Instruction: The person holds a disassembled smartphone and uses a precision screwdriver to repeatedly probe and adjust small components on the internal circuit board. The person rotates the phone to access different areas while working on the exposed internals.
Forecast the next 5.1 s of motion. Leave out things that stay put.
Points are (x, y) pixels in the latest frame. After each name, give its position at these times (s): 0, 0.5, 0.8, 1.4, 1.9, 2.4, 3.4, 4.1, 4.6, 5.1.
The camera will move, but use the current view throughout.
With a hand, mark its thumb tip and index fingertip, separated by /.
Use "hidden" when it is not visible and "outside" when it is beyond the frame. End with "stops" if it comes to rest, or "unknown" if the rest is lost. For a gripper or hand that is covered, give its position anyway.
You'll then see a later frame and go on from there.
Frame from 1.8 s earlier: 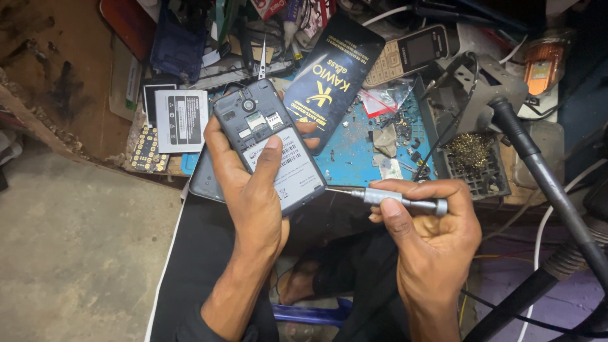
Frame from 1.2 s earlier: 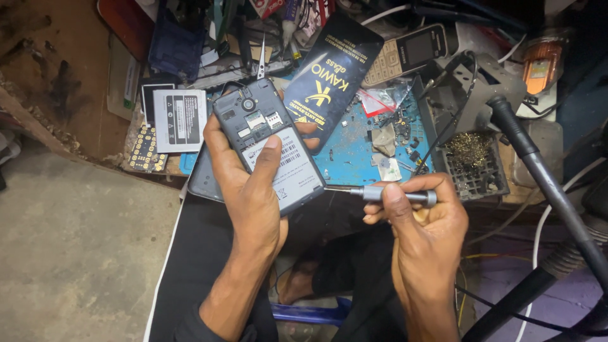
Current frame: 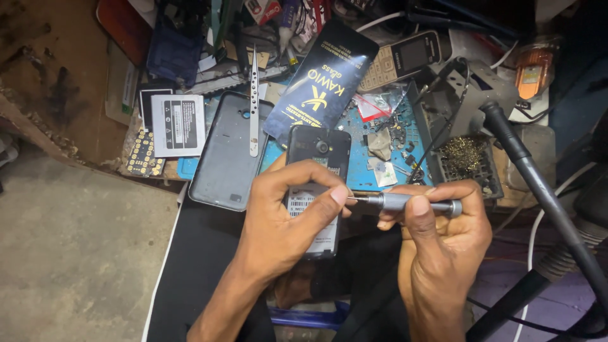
black smartphone with back removed: (314, 193) (315, 199) (317, 200) (316, 200) (317, 200) (317, 200) (297, 124) (288, 126) stops
silver precision screwdriver: (405, 202) (403, 204) (394, 209) (381, 211) (381, 211) (381, 211) (437, 216) (412, 180) (400, 187) (390, 188)
left hand: (343, 191)/(344, 197) (312, 172)/(331, 169) (309, 172)/(333, 170) (308, 172)/(328, 169) (308, 171)/(327, 169) (311, 173)/(329, 169) (303, 115)/(270, 63) (292, 113)/(255, 66) (290, 114)/(253, 68) (294, 114)/(255, 60)
right hand: (418, 200)/(426, 199) (406, 209)/(432, 197) (389, 217)/(417, 214) (378, 219)/(396, 208) (378, 218)/(397, 207) (377, 219)/(398, 210) (436, 222)/(465, 204) (404, 188)/(450, 159) (392, 190)/(430, 166) (380, 191)/(413, 167)

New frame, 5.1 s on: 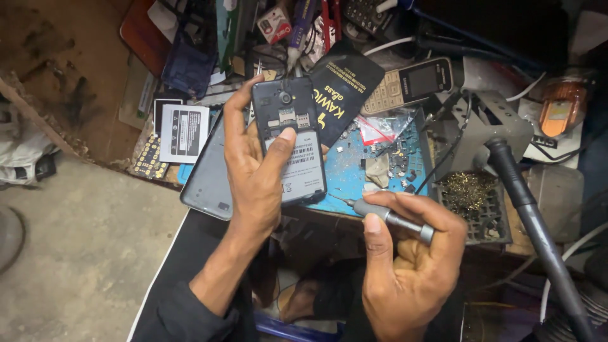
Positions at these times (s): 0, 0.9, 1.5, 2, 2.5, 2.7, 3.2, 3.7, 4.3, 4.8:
black smartphone with back removed: (289, 142) (290, 143) (294, 146) (294, 148) (291, 148) (290, 147) (285, 142) (276, 140) stops
silver precision screwdriver: (382, 215) (375, 215) (367, 210) (361, 212) (366, 215) (367, 216) (361, 215) (356, 207) stops
left hand: (292, 131)/(261, 78) (293, 134)/(261, 80) (298, 136)/(270, 82) (297, 135)/(272, 92) (293, 134)/(269, 96) (293, 132)/(268, 93) (293, 136)/(283, 99) (273, 128)/(263, 74) (246, 124)/(272, 76) (252, 119)/(273, 73)
right hand: (373, 217)/(408, 197) (362, 214)/(393, 197) (356, 214)/(374, 205) (354, 213)/(363, 200) (361, 218)/(370, 208) (360, 213)/(369, 209) (349, 208)/(366, 210) (356, 219)/(373, 198) (354, 211)/(373, 205) (354, 207)/(367, 205)

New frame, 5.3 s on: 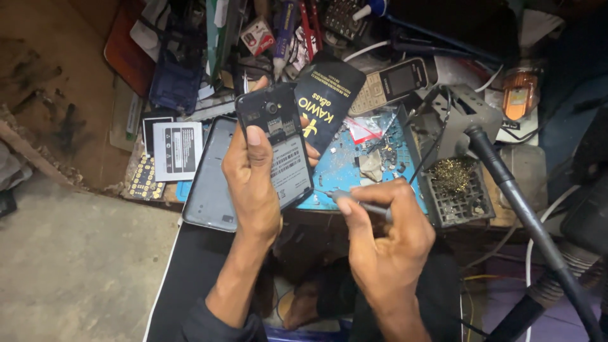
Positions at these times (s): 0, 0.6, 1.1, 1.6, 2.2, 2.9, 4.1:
silver precision screwdriver: (354, 202) (356, 200) (353, 207) (355, 203) (355, 200) (349, 212) (369, 204)
right hand: (343, 194)/(362, 191) (350, 204)/(369, 200) (343, 207)/(356, 203) (340, 196)/(358, 198) (349, 205)/(363, 199) (340, 212)/(342, 204) (366, 192)/(384, 190)

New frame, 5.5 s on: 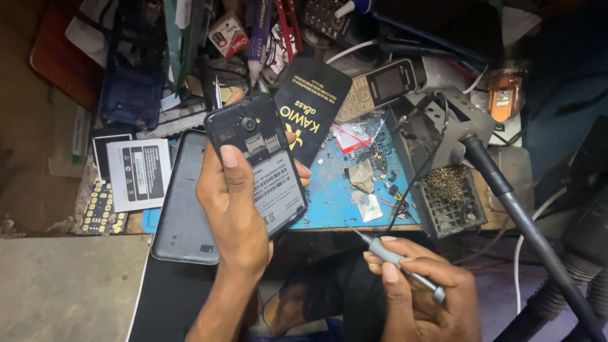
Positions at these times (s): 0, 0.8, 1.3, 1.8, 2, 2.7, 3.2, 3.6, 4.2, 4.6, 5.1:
black smartphone with back removed: (258, 165) (256, 166) (249, 171) (249, 175) (249, 175) (250, 175) stops
silver precision screwdriver: (398, 261) (411, 258) (364, 256) (340, 256) (339, 255) (339, 256) (339, 259) (337, 261) (341, 273) (343, 275) (344, 268)
left hand: (226, 150)/(244, 103) (209, 147)/(269, 128) (169, 161)/(211, 98) (172, 164)/(214, 104) (175, 165)/(213, 106) (178, 161)/(217, 106) (182, 160)/(218, 106) (181, 161)/(217, 105) (187, 161)/(221, 104) stops
right hand: (393, 261)/(415, 257) (416, 264)/(439, 254) (382, 265)/(393, 244) (357, 261)/(363, 246) (355, 260)/(361, 245) (355, 261)/(363, 246) (350, 264)/(361, 248) (353, 265)/(361, 247) (347, 274)/(374, 261) (349, 278)/(374, 267) (349, 271)/(372, 257)

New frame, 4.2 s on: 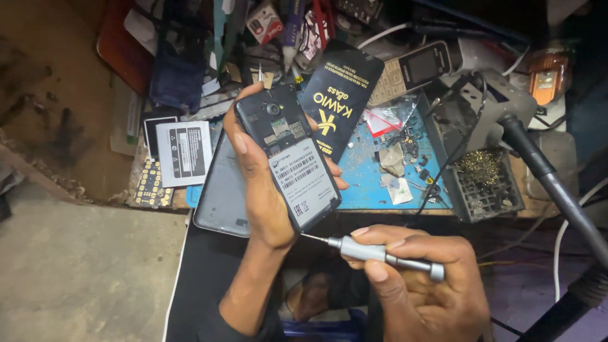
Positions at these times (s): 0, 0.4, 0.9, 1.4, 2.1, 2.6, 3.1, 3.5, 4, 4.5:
silver precision screwdriver: (371, 253) (373, 254) (373, 248) (371, 246) (363, 236) (374, 239) (379, 256) stops
left hand: (230, 140)/(258, 89) (230, 138)/(258, 88) (231, 139)/(258, 88) (233, 140)/(258, 90) (236, 139)/(259, 89) (234, 137)/(258, 91) (244, 135)/(265, 86) stops
right hand: (376, 253)/(404, 242) (379, 257)/(404, 248) (378, 251)/(402, 239) (377, 248)/(398, 236) (375, 236)/(385, 224) (388, 235)/(401, 222) (386, 262)/(417, 246) (383, 262)/(411, 247) stops

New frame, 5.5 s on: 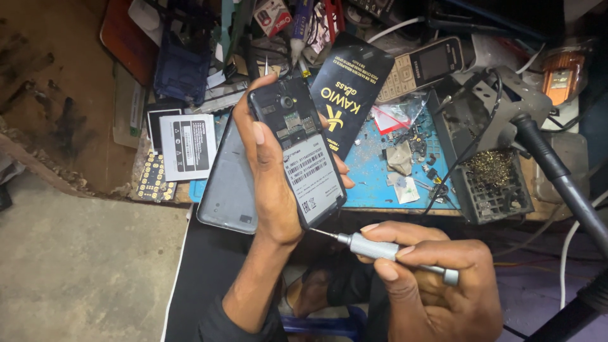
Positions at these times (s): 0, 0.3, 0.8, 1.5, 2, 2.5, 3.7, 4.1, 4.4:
silver precision screwdriver: (381, 252) (377, 252) (374, 242) (374, 237) (375, 232) (373, 230) (373, 245) (377, 239) (370, 225)
left hand: (249, 130)/(272, 77) (253, 131)/(274, 76) (259, 130)/(279, 82) (260, 129)/(278, 81) (268, 130)/(283, 80) (265, 127)/(281, 80) (255, 127)/(277, 79) (251, 123)/(274, 80) (254, 127)/(274, 79)
right hand: (386, 254)/(414, 250) (373, 252)/(402, 253) (363, 249)/(388, 240) (356, 232)/(382, 222) (357, 226)/(382, 222) (355, 219)/(380, 217) (362, 246)/(360, 235) (362, 247)/(371, 229) (345, 215)/(369, 216)

